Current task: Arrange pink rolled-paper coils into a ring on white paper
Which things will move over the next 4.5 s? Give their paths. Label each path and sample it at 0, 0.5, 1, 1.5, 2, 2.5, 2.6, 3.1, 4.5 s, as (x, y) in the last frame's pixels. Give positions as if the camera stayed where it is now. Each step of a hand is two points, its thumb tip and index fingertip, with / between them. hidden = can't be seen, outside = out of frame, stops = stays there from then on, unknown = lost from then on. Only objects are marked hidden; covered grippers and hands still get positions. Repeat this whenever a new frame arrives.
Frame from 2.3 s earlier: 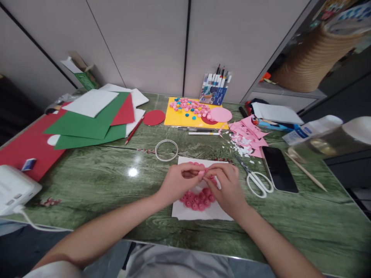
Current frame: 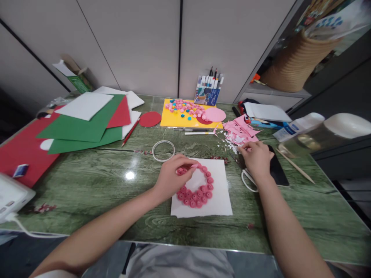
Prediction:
small round pink coil: (195, 166) (200, 171) (204, 173) (200, 171) (199, 170) (199, 173) (200, 173) (202, 169) hidden
left hand: (195, 168)/(199, 164) (192, 179)/(203, 172) (196, 180)/(208, 172) (200, 175)/(198, 158) (199, 171)/(194, 159) (198, 176)/(197, 156) (198, 175)/(196, 156) (196, 168)/(194, 158) (188, 179)/(197, 170)
right hand: (242, 146)/(244, 149) (205, 173)/(206, 177) (205, 173)/(205, 177) (205, 171)/(203, 169) (207, 169)/(203, 167) (206, 174)/(205, 175) (206, 173)/(206, 175) (209, 169)/(208, 174) (201, 168)/(203, 172)

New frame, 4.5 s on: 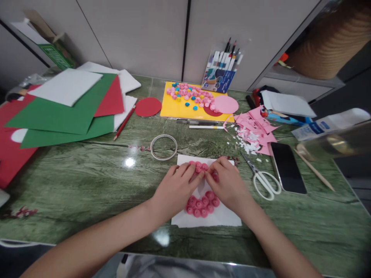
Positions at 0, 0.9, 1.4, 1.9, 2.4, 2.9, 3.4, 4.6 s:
thin white tape roll: (163, 147) (163, 147) (163, 147) (163, 147) (163, 147) (163, 147) (169, 142) (186, 164)
left hand: (192, 185)/(204, 174) (198, 190)/(206, 175) (197, 192)/(206, 177) (198, 193)/(209, 177) (199, 193)/(209, 178) (169, 162)/(172, 152) (172, 158)/(172, 157) (196, 186)/(195, 182)

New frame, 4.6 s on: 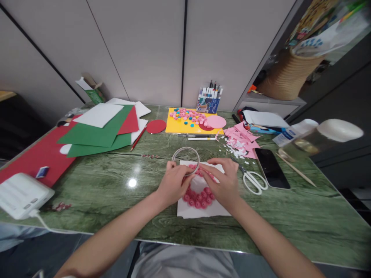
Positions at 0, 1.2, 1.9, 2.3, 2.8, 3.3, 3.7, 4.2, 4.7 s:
thin white tape roll: (185, 161) (169, 152) stops
small piece of white tape: hidden (212, 159) (195, 173) (195, 174) (195, 173) (197, 174) stops
left hand: (193, 175)/(192, 174) (176, 159)/(177, 157) (193, 174)/(195, 174) (192, 173)/(193, 176) (193, 172)/(192, 175) (195, 175)/(196, 177) (196, 176)/(197, 176) (195, 177)/(197, 177) (192, 178)/(197, 176)
right hand: (205, 171)/(201, 166) (217, 162)/(213, 160) (202, 174)/(196, 173) (204, 176)/(196, 172) (201, 177)/(197, 171) (201, 175)/(203, 167) (202, 176)/(207, 166) stops

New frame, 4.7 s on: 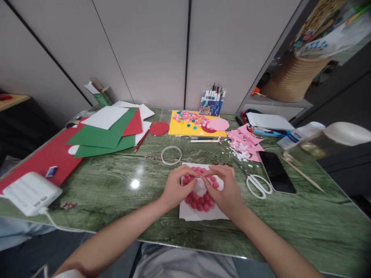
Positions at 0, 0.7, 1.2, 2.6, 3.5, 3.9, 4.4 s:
small piece of white tape: (201, 176) (203, 180) (202, 180) (231, 158) hidden hidden hidden
left hand: (195, 180)/(200, 178) (194, 182)/(202, 181) (194, 182)/(201, 180) (196, 131)/(197, 131) (205, 175)/(205, 170) stops
right hand: (206, 178)/(208, 170) (207, 184)/(208, 189) (207, 190)/(207, 195) (233, 163)/(251, 152) (208, 174)/(214, 161) stops

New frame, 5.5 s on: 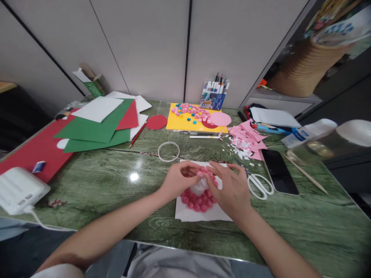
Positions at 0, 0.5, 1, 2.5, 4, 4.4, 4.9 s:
small round pink coil: (200, 175) (199, 175) (196, 190) (201, 175) (198, 180) stops
left hand: (204, 177)/(203, 170) (203, 177)/(201, 169) (202, 196)/(201, 183) (204, 182)/(205, 172) (203, 182)/(204, 175) (202, 179)/(204, 172) (203, 181)/(204, 175)
right hand: (209, 177)/(209, 164) (215, 170)/(215, 158) (215, 169)/(216, 157) (202, 176)/(201, 168) (206, 182)/(203, 185) (204, 180)/(199, 178) (204, 181)/(201, 181)

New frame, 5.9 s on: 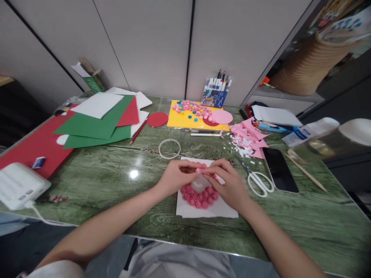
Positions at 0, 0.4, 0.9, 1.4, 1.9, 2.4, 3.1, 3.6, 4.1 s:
right hand: (207, 175)/(201, 172) (205, 178)/(200, 177) (209, 177)/(203, 174) (210, 177)/(210, 179) (207, 175)/(213, 173) (205, 175)/(213, 172) (205, 174)/(210, 172) (206, 174)/(205, 175) (205, 174)/(204, 176)

